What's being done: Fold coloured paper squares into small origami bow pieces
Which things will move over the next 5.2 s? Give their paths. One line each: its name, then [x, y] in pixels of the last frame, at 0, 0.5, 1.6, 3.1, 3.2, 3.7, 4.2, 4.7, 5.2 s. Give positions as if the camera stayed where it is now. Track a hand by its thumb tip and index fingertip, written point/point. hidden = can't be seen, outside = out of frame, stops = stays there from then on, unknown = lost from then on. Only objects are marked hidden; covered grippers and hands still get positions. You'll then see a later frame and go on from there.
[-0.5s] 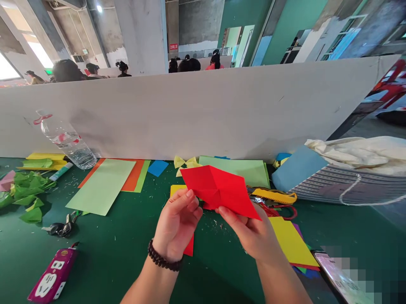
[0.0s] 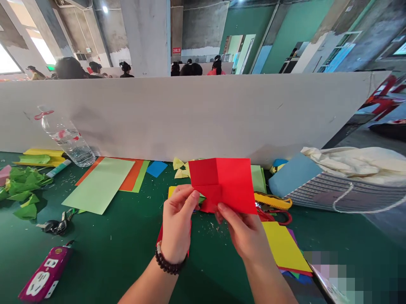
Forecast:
creased red origami paper: [223, 184] [216, 192] [225, 194] [232, 195] [232, 194] [230, 189] [232, 189] [230, 191] [230, 192]
left hand: [201, 191]/[204, 194] [190, 189]/[191, 201] [200, 197]/[192, 203] [214, 199]/[214, 206] [219, 202]/[219, 205] [222, 206]/[222, 205] [235, 216]/[227, 204] [235, 212]/[225, 201] [237, 214]/[231, 206]
right hand: [218, 204]/[215, 204] [208, 212]/[207, 219] [215, 214]/[215, 218] [238, 225]/[233, 219] [237, 224]/[235, 220] [232, 207]/[242, 194] [230, 206]/[243, 195] [237, 210]/[236, 194] [230, 205]/[233, 197]

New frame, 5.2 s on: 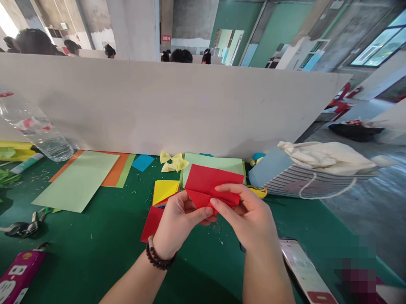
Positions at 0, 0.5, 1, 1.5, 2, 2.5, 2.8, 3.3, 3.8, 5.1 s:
creased red origami paper: [213, 186] [212, 186] [212, 188] [211, 190] [212, 188] [225, 186] [226, 185] [226, 186] [223, 188] [200, 182]
left hand: [219, 207]/[214, 199] [212, 199]/[215, 204] [216, 203]/[215, 211] [212, 206]/[213, 212] [211, 204]/[215, 205] [222, 206]/[222, 224] [228, 213]/[226, 228] [222, 207]/[228, 229] [229, 214]/[224, 227] [206, 203]/[209, 206]
right hand: [213, 198]/[216, 191] [212, 197]/[217, 192] [212, 197]/[220, 198] [210, 198]/[220, 195] [216, 199]/[235, 164] [221, 191]/[240, 164] [222, 190]/[241, 164] [222, 191]/[237, 166] [220, 194]/[233, 167] [220, 194]/[224, 204]

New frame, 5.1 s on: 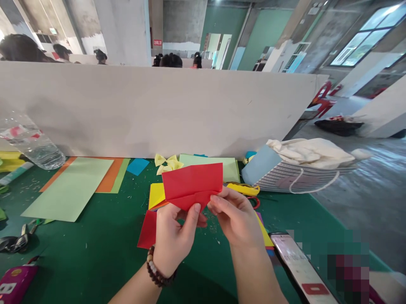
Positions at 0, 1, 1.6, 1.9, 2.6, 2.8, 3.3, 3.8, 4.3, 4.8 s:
creased red origami paper: [193, 185] [193, 184] [191, 184] [188, 183] [213, 185] [215, 185] [223, 185] [230, 183] [228, 184] [222, 185]
left hand: [200, 205]/[203, 207] [200, 201]/[200, 206] [198, 200]/[201, 196] [197, 196]/[199, 189] [210, 207]/[213, 198] [215, 210]/[214, 200] [217, 211]/[217, 221] [216, 212]/[228, 217] [209, 210]/[212, 219] [199, 205]/[199, 220]
right hand: [213, 196]/[217, 205] [212, 197]/[215, 206] [205, 197]/[211, 207] [204, 197]/[206, 204] [205, 195]/[206, 185] [205, 193]/[208, 184] [213, 191]/[216, 183] [219, 189]/[224, 182] [216, 191]/[219, 183] [212, 194]/[215, 185]

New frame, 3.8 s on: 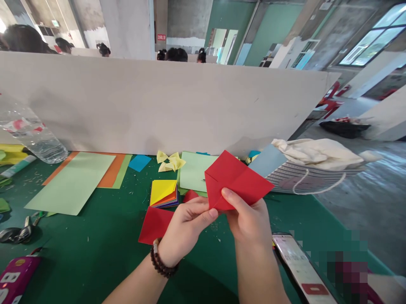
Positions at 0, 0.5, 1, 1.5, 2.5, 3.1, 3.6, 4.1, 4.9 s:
creased red origami paper: [234, 181] [232, 182] [226, 183] [224, 182] [213, 200] [220, 197] [214, 184] stops
left hand: [219, 209]/[231, 214] [212, 207]/[215, 216] [202, 202]/[202, 217] [208, 204]/[203, 215] [192, 188]/[190, 195] [197, 200]/[205, 185] [200, 206]/[204, 182] [208, 208]/[203, 183] [209, 208]/[200, 183]
right hand: [223, 186]/[227, 180] [219, 188]/[222, 180] [215, 191]/[218, 183] [214, 190]/[216, 182] [221, 231]/[210, 206] [222, 220]/[220, 213] [215, 202]/[222, 206] [215, 195]/[224, 200] [212, 194]/[228, 194]

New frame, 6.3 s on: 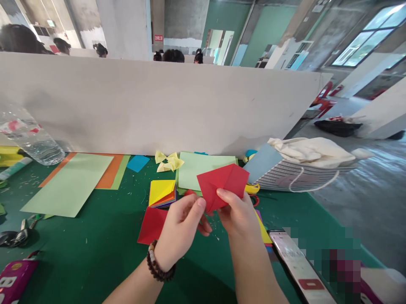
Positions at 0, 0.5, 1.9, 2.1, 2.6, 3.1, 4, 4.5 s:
creased red origami paper: [222, 185] [221, 185] [203, 182] [197, 178] [197, 179] [192, 177] [201, 182] [211, 226]
left hand: [207, 198]/[213, 211] [220, 210]/[216, 225] [207, 200]/[207, 206] [201, 197]/[202, 204] [201, 197]/[202, 201] [195, 194]/[195, 201] [206, 198]/[205, 206] [218, 253]/[214, 257]
right hand: [216, 189]/[216, 187] [216, 189]/[218, 187] [203, 198]/[201, 193] [203, 197]/[197, 202] [202, 194]/[203, 207] [249, 180]/[240, 181] [217, 187]/[223, 206] [223, 237]/[226, 236]

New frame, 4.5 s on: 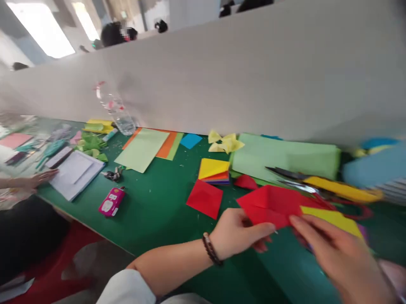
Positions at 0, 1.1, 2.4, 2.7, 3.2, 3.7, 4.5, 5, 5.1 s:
creased red origami paper: [274, 207] [248, 233] [249, 232] [249, 232] [249, 232] [250, 239] [247, 255] [249, 259] [248, 259]
left hand: [283, 228]/[273, 235] [240, 245]/[249, 243] [244, 245]/[248, 244] [244, 245]/[249, 244] [245, 245]/[249, 244] [235, 232]/[240, 235] [231, 252]/[241, 252] [233, 268]/[240, 251] [233, 269]/[240, 252]
right hand: [288, 223]/[291, 225] [264, 240]/[261, 240] [257, 253]/[255, 257] [252, 260]/[250, 265] [264, 239]/[265, 246] [263, 267]/[257, 254] [258, 259]/[250, 251] [247, 228]/[248, 232] [247, 228]/[248, 234]

